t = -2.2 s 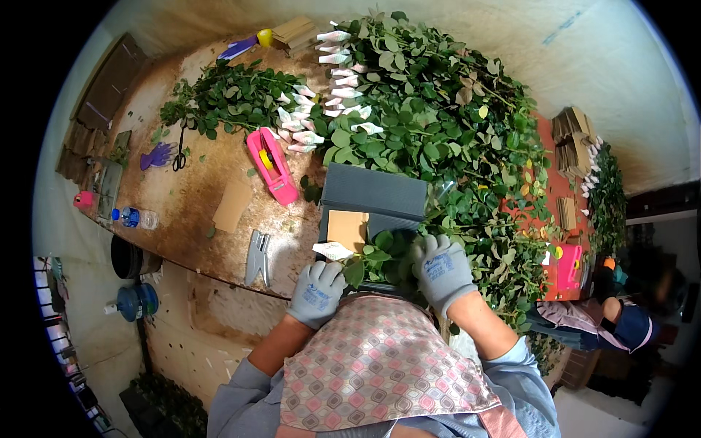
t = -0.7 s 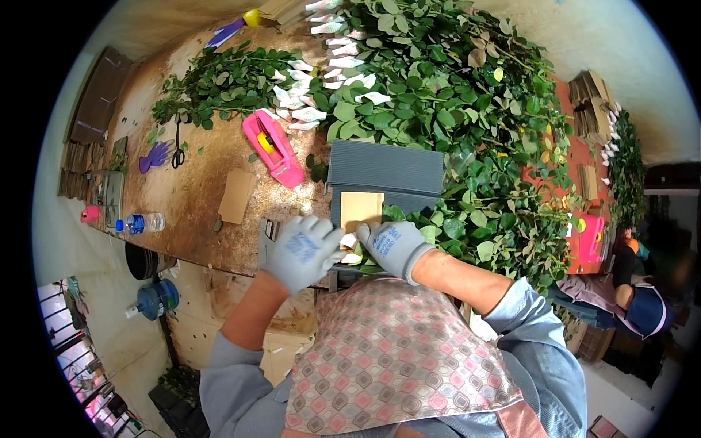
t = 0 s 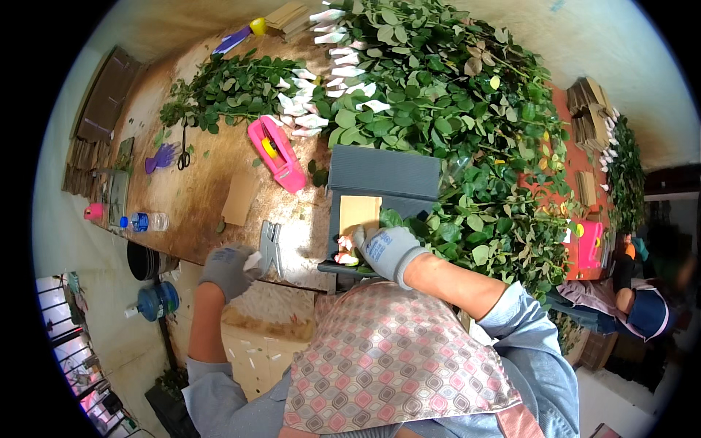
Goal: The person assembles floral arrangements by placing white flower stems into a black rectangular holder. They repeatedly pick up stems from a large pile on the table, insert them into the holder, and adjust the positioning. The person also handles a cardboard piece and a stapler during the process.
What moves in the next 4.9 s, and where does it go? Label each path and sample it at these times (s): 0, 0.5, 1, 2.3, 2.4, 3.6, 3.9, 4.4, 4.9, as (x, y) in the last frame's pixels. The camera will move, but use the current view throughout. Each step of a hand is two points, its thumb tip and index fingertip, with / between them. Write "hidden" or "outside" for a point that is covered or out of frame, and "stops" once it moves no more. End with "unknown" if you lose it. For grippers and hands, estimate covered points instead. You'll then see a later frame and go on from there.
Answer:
leafy long-stemmed rose: hidden hidden hidden (561, 33) (558, 29) (430, 227) stops
white mesh bud sleeve: hidden hidden hidden outside outside (351, 227) (353, 226) (352, 224) (261, 269)
left hand: (256, 264)/(251, 255) (330, 245)/(336, 219) (354, 271)/(356, 250) (354, 271)/(363, 252) (354, 271)/(362, 251) (358, 273)/(362, 258) (338, 233)/(342, 220) (325, 229)/(327, 228) (249, 282)/(246, 271)
right hand: (373, 247)/(365, 235) (363, 240)/(364, 234) (369, 244)/(361, 236) (570, 65)/(561, 40) (576, 62)/(567, 36) (378, 228)/(372, 218) (377, 230)/(368, 215) (375, 226)/(370, 209) (372, 230)/(367, 219)

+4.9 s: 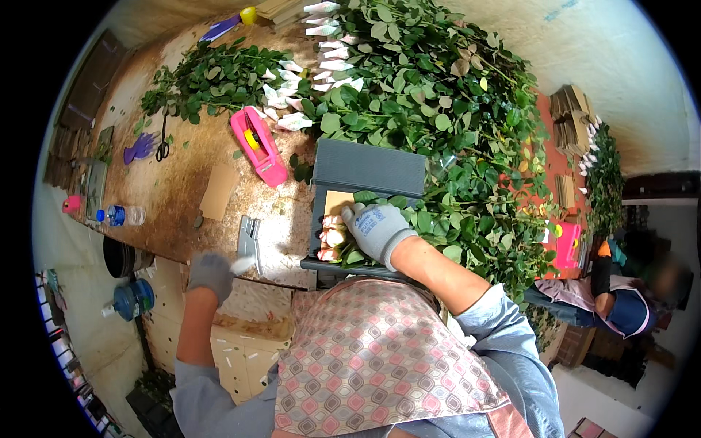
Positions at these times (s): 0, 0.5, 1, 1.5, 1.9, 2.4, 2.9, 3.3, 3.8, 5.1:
leafy long-stemmed rose: (416, 223) (422, 217) (401, 226) (401, 226) (401, 226) hidden hidden hidden hidden hidden
leafy long-stemmed rose: hidden hidden (385, 123) (455, 29) (429, 126) (412, 218) (420, 217) (418, 213) (418, 213) (402, 214)
white mesh bud sleeve: hidden hidden hidden hidden (243, 156) (344, 193) (336, 201) (335, 204) (291, 189) (283, 195)
left hand: (230, 277)/(226, 266) (333, 272)/(347, 233) (327, 258)/(343, 234) (331, 270)/(344, 233) (331, 265)/(345, 230) (331, 264)/(346, 230) (335, 268)/(346, 234) (317, 211)/(322, 195) (271, 193)/(270, 184) (341, 243)/(348, 223)
right hand: (357, 226)/(352, 215) (356, 226)/(356, 217) (394, 122)/(392, 123) (472, 65)/(476, 58) (512, 130)/(505, 108) (457, 229)/(459, 221) (363, 210)/(362, 201) (362, 209)/(358, 199) (360, 210)/(360, 200) (410, 123)/(409, 116)

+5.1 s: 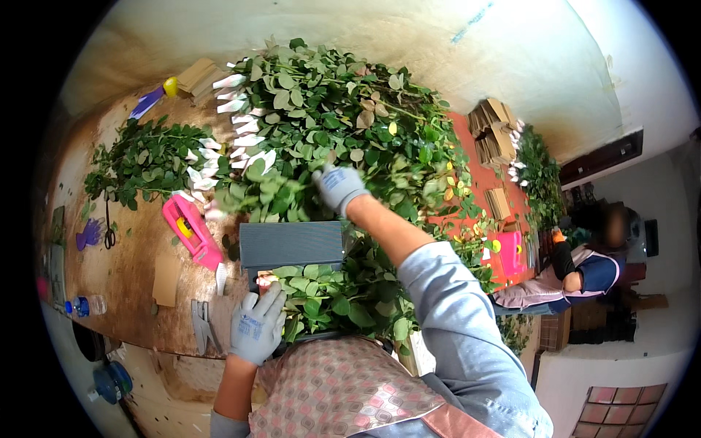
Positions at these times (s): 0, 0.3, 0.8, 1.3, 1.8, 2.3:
leafy long-stemmed rose: (296, 191) (318, 136) (394, 49) (342, 269) (334, 276) (341, 275)
left hand: (281, 317)/(282, 297) (281, 313)/(282, 293) (281, 309)/(284, 290) (285, 308)/(286, 291) (284, 309)/(285, 292) (273, 298)/(273, 277)
right hand: (323, 185)/(322, 177) (366, 147)/(364, 137) (456, 95)/(456, 72) (410, 268)/(404, 258) (375, 269)/(373, 258) (293, 273)/(290, 263)

